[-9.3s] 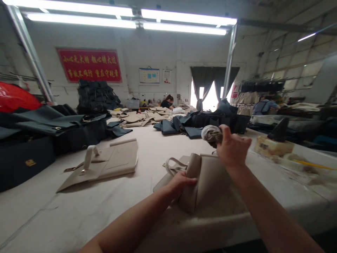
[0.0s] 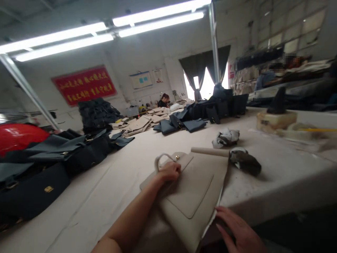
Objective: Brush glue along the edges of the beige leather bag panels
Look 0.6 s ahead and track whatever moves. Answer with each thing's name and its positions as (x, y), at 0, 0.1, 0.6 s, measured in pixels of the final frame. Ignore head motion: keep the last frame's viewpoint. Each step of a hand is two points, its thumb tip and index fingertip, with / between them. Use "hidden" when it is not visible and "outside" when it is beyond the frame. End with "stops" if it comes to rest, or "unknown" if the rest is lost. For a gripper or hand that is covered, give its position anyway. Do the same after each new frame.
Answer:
beige leather bag: (190, 193) (189, 191) (187, 185)
left hand: (177, 175)/(178, 175) (177, 171)/(177, 172) (169, 153)/(166, 159)
right hand: (222, 225)/(215, 215) (224, 224)/(216, 213) (219, 219)/(204, 208)

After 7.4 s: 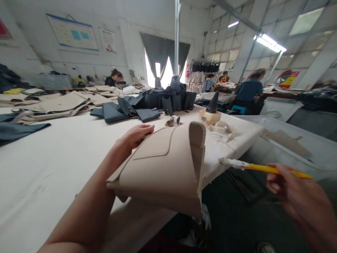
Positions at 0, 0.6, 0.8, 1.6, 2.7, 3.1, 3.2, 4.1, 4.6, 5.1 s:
beige leather bag: (163, 165) (168, 167) (167, 167) (167, 168) (167, 168) (168, 154) (169, 148) (172, 167) (171, 166) (165, 177)
yellow glue brush: (263, 169) (225, 151) (221, 153) (220, 148) (234, 186) (263, 181) (267, 179) (222, 165) (226, 179) (243, 182)
left hand: (160, 129)/(154, 132) (163, 131)/(157, 136) (162, 131)/(156, 135) (165, 132)/(157, 136) (165, 133)/(158, 137) (159, 117)/(153, 124) (159, 115)/(152, 122) (157, 131)/(152, 140) (160, 132)/(154, 141) (146, 166)/(155, 152)
right hand: (271, 164)/(268, 166) (227, 144)/(227, 151) (222, 146)/(224, 155) (223, 144)/(222, 147) (238, 177)/(234, 182) (278, 175)/(265, 179) (281, 173)/(269, 177) (226, 157)/(224, 167) (228, 168)/(226, 179) (251, 172)/(245, 179)

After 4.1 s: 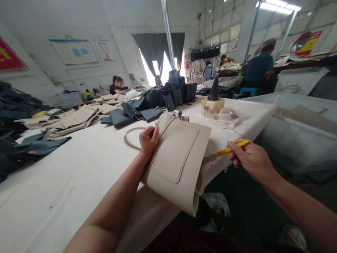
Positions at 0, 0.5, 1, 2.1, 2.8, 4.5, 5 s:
beige leather bag: (176, 158) (175, 157) (171, 169) (169, 123) (171, 143) (167, 144) (171, 138)
yellow glue brush: (225, 150) (230, 163) (247, 164) (271, 157) (226, 142) (235, 145) (256, 170)
left hand: (158, 127)/(155, 137) (160, 128)/(156, 137) (153, 160)/(160, 147) (153, 134)/(140, 134) (153, 151)/(142, 158) (151, 150)/(146, 156) (157, 148)/(144, 152)
right hand: (226, 142)/(228, 152) (230, 152)/(231, 164) (253, 153)/(251, 160) (286, 147)/(273, 154) (226, 135)/(229, 149) (236, 136)/(237, 153) (254, 169)/(249, 168)

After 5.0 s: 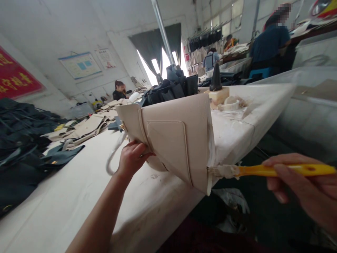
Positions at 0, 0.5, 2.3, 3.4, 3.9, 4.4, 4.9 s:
beige leather bag: (170, 139) (177, 138) (166, 156) (168, 152) (168, 153) (167, 154) (169, 150)
yellow glue brush: (269, 171) (243, 155) (244, 188) (247, 183) (257, 177) (254, 193) (249, 187)
left hand: (155, 151)/(143, 156) (160, 146)/(151, 153) (147, 158)/(147, 163) (146, 156)/(146, 162) (147, 156)/(146, 162) (145, 156)/(146, 162) (149, 155)/(149, 156)
right hand: (267, 170)/(260, 168) (246, 155)/(242, 155) (253, 171)/(256, 191) (256, 168)/(257, 181) (264, 169)/(259, 177) (267, 181)/(258, 184) (252, 198)/(245, 184)

